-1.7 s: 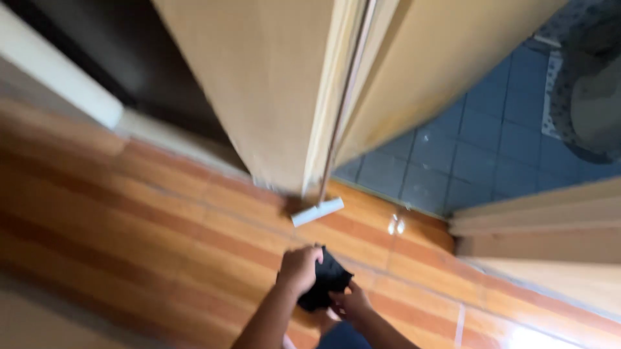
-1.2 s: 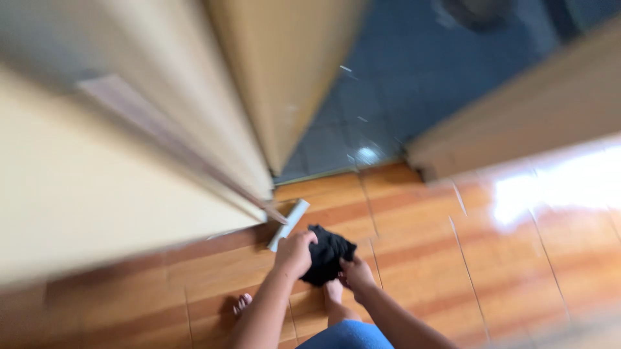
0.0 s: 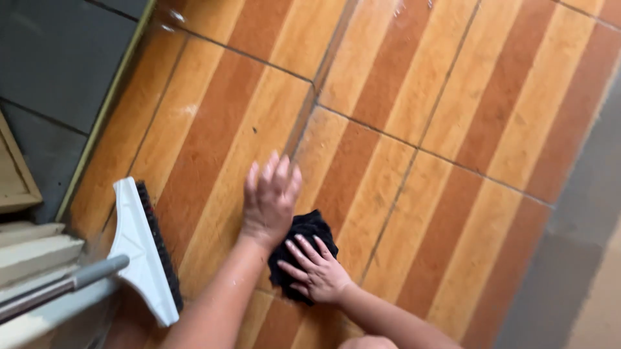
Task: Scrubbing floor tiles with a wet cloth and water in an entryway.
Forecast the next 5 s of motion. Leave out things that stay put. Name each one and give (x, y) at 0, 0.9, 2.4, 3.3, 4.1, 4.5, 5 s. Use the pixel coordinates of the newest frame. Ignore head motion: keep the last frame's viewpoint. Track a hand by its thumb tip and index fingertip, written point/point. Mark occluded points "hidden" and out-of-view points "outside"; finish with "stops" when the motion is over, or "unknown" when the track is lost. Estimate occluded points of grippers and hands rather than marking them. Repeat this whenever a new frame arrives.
black cloth: (303, 256) (328, 174) (323, 268) (313, 183) (329, 165) (368, 84) (466, 8)
left hand: (294, 191)/(297, 169) (299, 149)/(286, 120) (299, 153)/(291, 120) (301, 138)/(291, 102) (326, 102)/(308, 66) (328, 97)/(310, 57) (318, 105)/(299, 65)
right hand: (292, 283)/(283, 259) (309, 184)/(309, 166) (337, 240)/(335, 228) (317, 211)/(298, 193) (329, 182)/(313, 173) (356, 101)/(355, 96) (455, 18)/outside

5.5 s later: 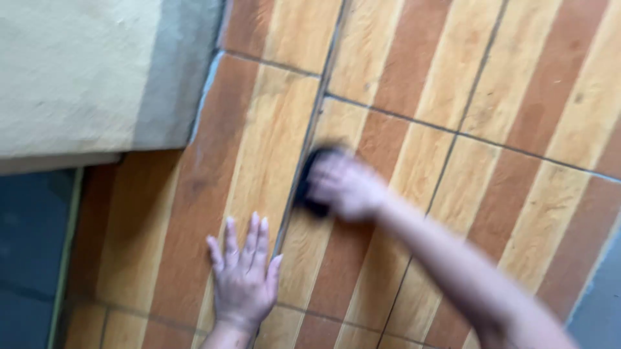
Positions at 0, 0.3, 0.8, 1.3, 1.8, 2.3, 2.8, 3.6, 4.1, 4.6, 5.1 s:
black cloth: (325, 181) (358, 127) (404, 78) (310, 203) (360, 101) (344, 178) (282, 214) (318, 218) (371, 59) (414, 55) (391, 306)
left hand: (279, 258)/(262, 221) (286, 258)/(268, 220) (278, 258)/(258, 222) (273, 254)/(252, 217) (282, 258)/(260, 220) (286, 260)/(262, 219) (216, 257)/(184, 214) (299, 183)/(277, 142) (284, 204)/(263, 164) (281, 195)/(267, 158) (275, 190)/(260, 152)
right hand: (331, 199)/(314, 189) (358, 150)/(344, 124) (386, 107)/(377, 86) (316, 231)/(294, 217) (352, 109)/(346, 85) (343, 203)/(329, 186) (283, 215)/(299, 184) (327, 244)/(301, 226) (362, 77)/(358, 48) (402, 83)/(395, 60) (361, 325)/(373, 298)

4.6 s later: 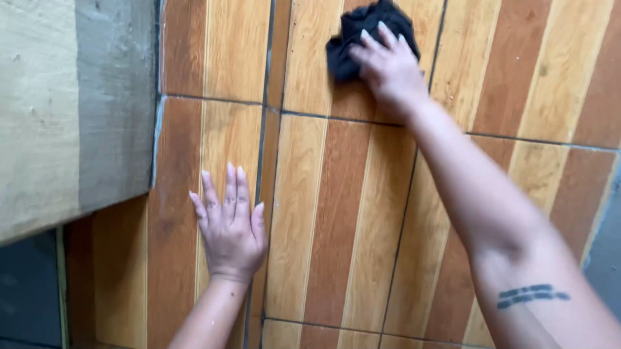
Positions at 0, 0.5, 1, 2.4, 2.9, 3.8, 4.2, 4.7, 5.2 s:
black cloth: (371, 41) (394, 294) (447, 30) (470, 327) (505, 153) (472, 178) (521, 198) (396, 77) (427, 115)
left hand: (260, 206)/(239, 172) (253, 203)/(231, 168) (251, 205)/(227, 169) (240, 194)/(212, 161) (242, 212)/(215, 182) (398, 137)/(405, 94) (409, 67)/(410, 21) outside (289, 14)/outside
right hand: (365, 71)/(353, 49) (367, 316)/(373, 289) (440, 50)/(442, 26) (466, 302)/(487, 327) (498, 138)/(510, 135) (512, 176)/(517, 178) (508, 190)/(546, 176) (386, 70)/(396, 41) (405, 106)/(432, 84)

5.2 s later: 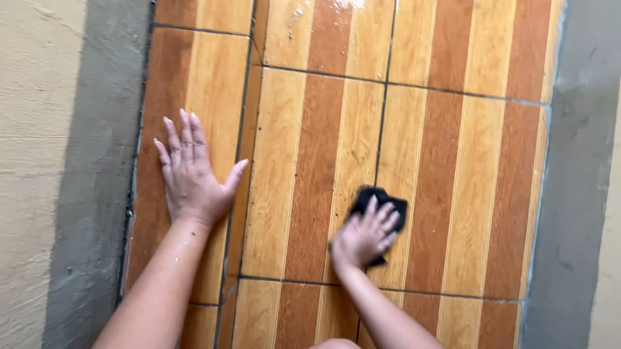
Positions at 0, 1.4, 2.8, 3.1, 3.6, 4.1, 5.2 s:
black cloth: (374, 223) (311, 256) (340, 234) (357, 318) (377, 245) (415, 346) (423, 263)
left hand: (246, 162)/(189, 115) (253, 174)/(213, 125) (259, 210)/(241, 169) (304, 244)/(296, 205) (376, 187)/(373, 159) (394, 173)/(396, 157) (329, 53)/(331, 40)
right hand: (355, 214)/(376, 197) (331, 268)/(297, 266) (350, 222)/(347, 212) (382, 309)/(375, 297) (407, 250)/(404, 238) outside (406, 254)/(417, 249)

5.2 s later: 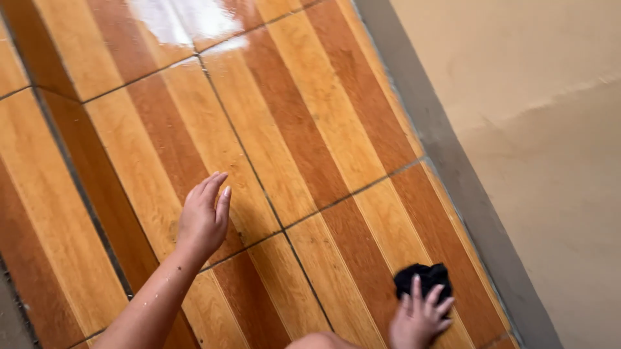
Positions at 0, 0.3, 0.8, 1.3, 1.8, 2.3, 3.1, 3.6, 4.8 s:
black cloth: (423, 289) (287, 222) (276, 310) (213, 160) (261, 139) (263, 182) (265, 258) (181, 140) (402, 190)
left hand: (227, 190)/(223, 175) (211, 191)/(204, 175) (165, 205)/(132, 185) (160, 206)/(123, 187) (162, 219)/(127, 199) (165, 217)/(131, 199) (183, 217)/(149, 199) (178, 216)/(149, 200) (237, 129)/(232, 102)
right hand: (405, 288)/(412, 277) (272, 227)/(273, 207) (292, 326)/(267, 337) (233, 189)/(216, 185) (273, 150)/(243, 157) unknown

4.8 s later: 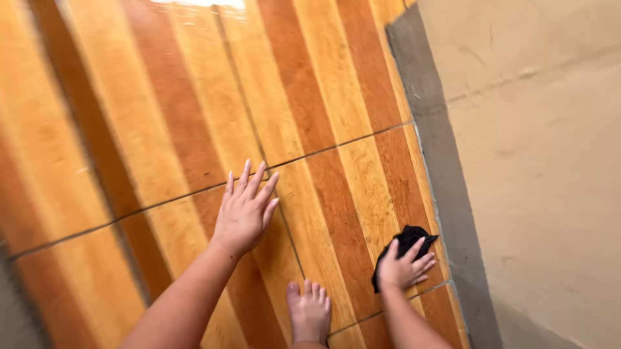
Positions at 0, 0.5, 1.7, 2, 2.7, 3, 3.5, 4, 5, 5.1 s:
black cloth: (404, 254) (246, 169) (406, 148) (263, 133) (281, 154) (230, 197) (192, 176) (253, 247) (180, 17) (185, 110)
left hand: (276, 202)/(274, 174) (243, 151)/(236, 123) (197, 137)/(186, 109) (200, 147)/(188, 121) (120, 167)/(88, 139) (129, 162)/(95, 135) (135, 168)/(101, 139) (141, 166)/(105, 137) (140, 182)/(106, 150) (140, 183)/(107, 152)
right hand: (401, 244)/(425, 242) (256, 175)/(260, 154) (391, 134)/(404, 128) (262, 123)/(269, 128) (266, 155)/(280, 140) (235, 212)/(219, 204) (196, 183)/(169, 186) (245, 254)/(229, 253) (183, 64)/(167, 56) (193, 126)/(181, 122)

